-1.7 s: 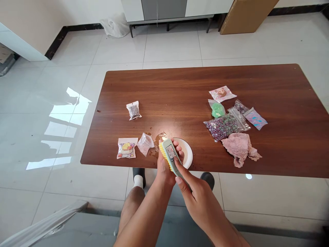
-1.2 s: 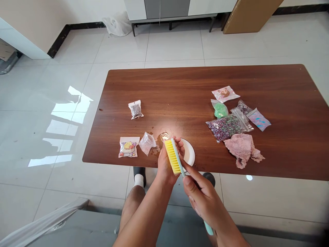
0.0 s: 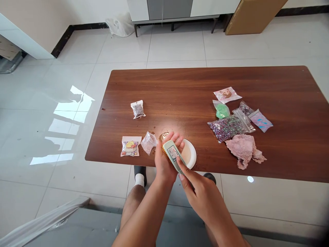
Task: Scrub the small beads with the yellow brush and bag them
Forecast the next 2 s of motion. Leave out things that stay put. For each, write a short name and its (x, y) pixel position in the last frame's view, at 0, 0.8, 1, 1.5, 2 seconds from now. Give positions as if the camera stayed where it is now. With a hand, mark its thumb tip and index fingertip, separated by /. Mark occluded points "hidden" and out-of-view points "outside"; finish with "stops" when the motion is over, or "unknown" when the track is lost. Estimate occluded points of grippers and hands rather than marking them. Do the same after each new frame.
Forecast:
yellow-bristled scrub brush: (182, 172) (186, 168) (181, 171) (181, 174) (186, 178)
left hand: (160, 140)/(173, 134) (163, 140)/(174, 137) (163, 139)/(172, 136) (163, 138)/(170, 144) (165, 138)/(171, 146)
right hand: (184, 175)/(177, 157) (185, 172)/(181, 154) (183, 175)/(178, 157) (183, 178)/(175, 160) (188, 180)/(177, 165)

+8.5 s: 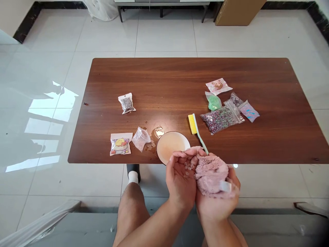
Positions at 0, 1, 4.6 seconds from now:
pink cloth: (212, 174) (241, 190) (220, 142)
small clear plastic bag: (141, 139) (141, 139) (166, 158)
handful of small translucent beads: (189, 167) (193, 179) (198, 162)
left hand: (175, 154)/(183, 157) (185, 160)/(187, 167) (173, 165)/(172, 148)
right hand: (231, 167)/(212, 157) (280, 173)/(255, 194) (208, 146)/(201, 141)

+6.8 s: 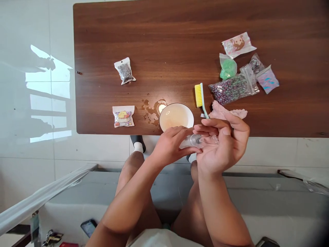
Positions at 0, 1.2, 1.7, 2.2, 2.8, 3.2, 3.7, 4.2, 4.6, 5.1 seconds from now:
yellow-bristled scrub brush: (204, 107) (204, 107) (204, 107) (204, 107) (204, 107) (204, 107) (204, 107) (202, 106) (200, 109) (197, 114)
small clear plastic bag: (191, 141) (192, 142) (193, 143) (169, 127) (144, 107) (150, 108) (143, 109) stops
left hand: (203, 153)/(194, 134) (203, 155)/(193, 136) (199, 154)/(198, 135) (178, 140)/(174, 116) (149, 108)/(136, 95) (147, 111)/(153, 100) (181, 125)/(181, 125) (179, 127)/(184, 125) (190, 129)/(182, 130) (192, 128)/(184, 130)
right hand: (223, 128)/(226, 117) (243, 142)/(228, 112) (249, 135)/(227, 122) (261, 124)/(247, 115) (221, 114)/(219, 112) (215, 126)/(208, 122) (204, 122)/(203, 121) (197, 122)/(197, 115) (200, 120)/(200, 111) (196, 120)/(194, 119)

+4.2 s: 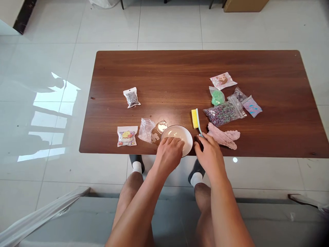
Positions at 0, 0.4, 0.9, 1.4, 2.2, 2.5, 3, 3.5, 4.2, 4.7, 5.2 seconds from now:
yellow-bristled scrub brush: (199, 128) (198, 131) (195, 135) (197, 136) (199, 137) (200, 137) (194, 146) (183, 155) (178, 156) (188, 156) (182, 155)
handful of small translucent beads: hidden hidden hidden hidden hidden (173, 146) (173, 140) hidden hidden hidden hidden
left hand: (180, 147)/(184, 145) (190, 150)/(183, 150) (192, 148)/(184, 150) (193, 149)/(184, 152) (170, 128)/(171, 142) (168, 128)/(169, 137) (168, 126)/(175, 126) (165, 128)/(174, 126) (160, 127)/(168, 125) (159, 126)/(162, 140) (167, 128)/(172, 123)
right hand: (197, 142)/(196, 136) (199, 141)/(198, 132) (195, 141)/(194, 140) (195, 142)/(195, 144) (195, 141)/(195, 145) (196, 141)/(195, 142) (193, 154)/(193, 139) (185, 163)/(177, 147) (181, 162)/(173, 147) (191, 165)/(186, 147) (183, 161)/(178, 146)

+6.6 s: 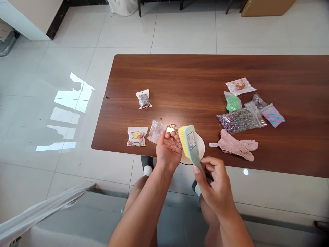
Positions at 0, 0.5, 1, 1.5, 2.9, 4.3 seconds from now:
yellow-bristled scrub brush: (196, 161) (197, 163) (186, 165) (193, 163) (195, 166) (201, 167)
handful of small translucent beads: (173, 146) (172, 145) hidden hidden (175, 146) (182, 150)
left hand: (164, 131)/(168, 135) (171, 135)/(171, 125) (171, 132)/(181, 126) (175, 132)/(186, 127) (174, 133)/(174, 125) (173, 133)/(184, 134)
right hand: (195, 168)/(202, 164) (197, 172)/(194, 155) (187, 173)/(182, 154) (193, 171)/(187, 152) (195, 174)/(191, 154) (200, 175)/(198, 155)

